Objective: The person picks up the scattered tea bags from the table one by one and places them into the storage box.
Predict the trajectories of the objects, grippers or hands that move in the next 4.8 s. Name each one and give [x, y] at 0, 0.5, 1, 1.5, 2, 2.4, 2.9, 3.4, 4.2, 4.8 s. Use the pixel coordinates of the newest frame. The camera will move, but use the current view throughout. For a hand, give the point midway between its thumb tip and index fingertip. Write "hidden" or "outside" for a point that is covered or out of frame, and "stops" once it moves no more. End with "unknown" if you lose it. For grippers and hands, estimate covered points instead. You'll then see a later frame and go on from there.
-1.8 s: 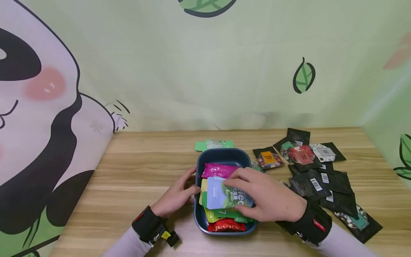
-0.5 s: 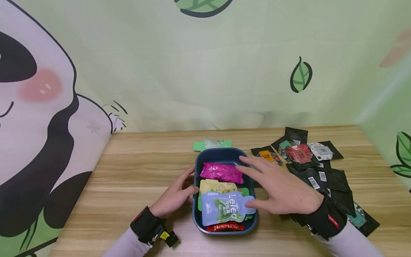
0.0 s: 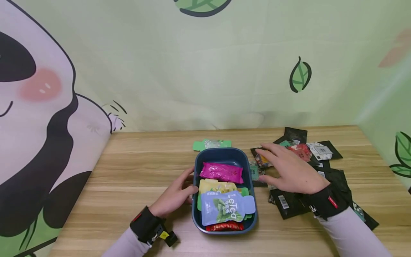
black tea bag with orange label: [260, 156] [262, 156] [264, 157] [267, 161] [266, 160] [267, 162] [268, 162] [269, 162] [270, 162] [258, 154]
right hand: [251, 161] [256, 163] [258, 169] [258, 163] [257, 160] [259, 163] [260, 162] [260, 164] [261, 160] [248, 153]

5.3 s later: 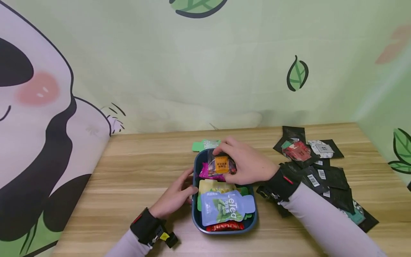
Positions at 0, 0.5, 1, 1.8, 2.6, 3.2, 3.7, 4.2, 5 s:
black tea bag with barcode: [289, 201] [289, 201] [289, 201] [290, 202] [286, 197] [252, 175] [220, 177] [218, 186] [218, 186]
right hand: [216, 163] [211, 164] [246, 171] [276, 198] [270, 193] [238, 174] [209, 176] [219, 174] [262, 188]

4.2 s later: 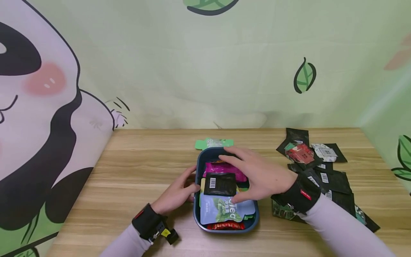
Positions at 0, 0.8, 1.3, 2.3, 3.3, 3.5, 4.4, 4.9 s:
black tea bag with green label: [284, 211] [284, 211] [287, 205] [283, 210] [273, 221] [273, 220] [254, 181] [226, 180]
right hand: [222, 174] [264, 189] [271, 200] [270, 205] [258, 211] [259, 211] [241, 176] [215, 176]

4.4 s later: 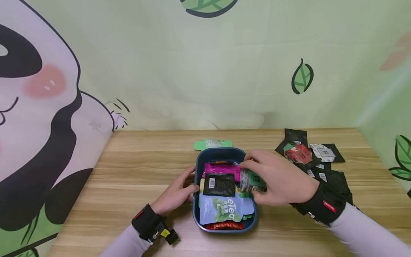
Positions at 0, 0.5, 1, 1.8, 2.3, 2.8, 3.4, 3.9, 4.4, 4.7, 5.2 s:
black tea bag with green label: [253, 181] [224, 180] [225, 173] stops
black tea bag with barcode: [299, 184] [299, 184] [299, 184] [299, 184] [294, 190] [288, 196] [288, 197] [288, 197] [289, 193] [288, 192] [282, 195]
right hand: [240, 176] [214, 177] [230, 174] [277, 186] [282, 198] [276, 202] [278, 192] [276, 192] [278, 188] [277, 188] [274, 191]

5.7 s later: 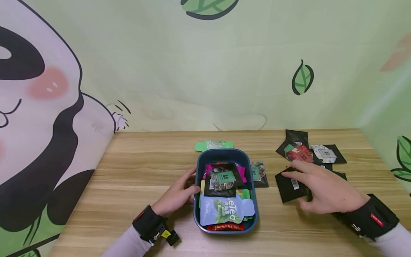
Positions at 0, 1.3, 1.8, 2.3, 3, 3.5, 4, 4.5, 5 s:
black tea bag with barcode: [292, 185] [216, 184] stops
black tea bag with red label: [301, 155] [301, 155] [300, 155] [299, 156] [298, 155] [294, 153] [264, 161] [236, 177] [233, 180]
right hand: [281, 183] [240, 173] [276, 164] [289, 154] [288, 154] [283, 154] [256, 162] [231, 176] [227, 180]

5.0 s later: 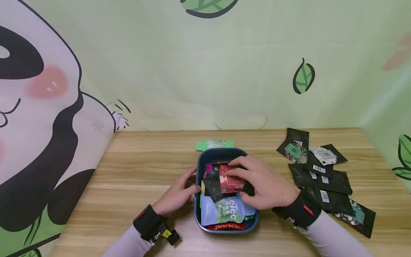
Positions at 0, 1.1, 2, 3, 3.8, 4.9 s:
black tea bag with white floral label: [326, 156] [326, 156] [318, 152] [321, 152] [312, 142] [239, 185]
right hand: [228, 180] [246, 162] [303, 143] [311, 153] [297, 141] [228, 181]

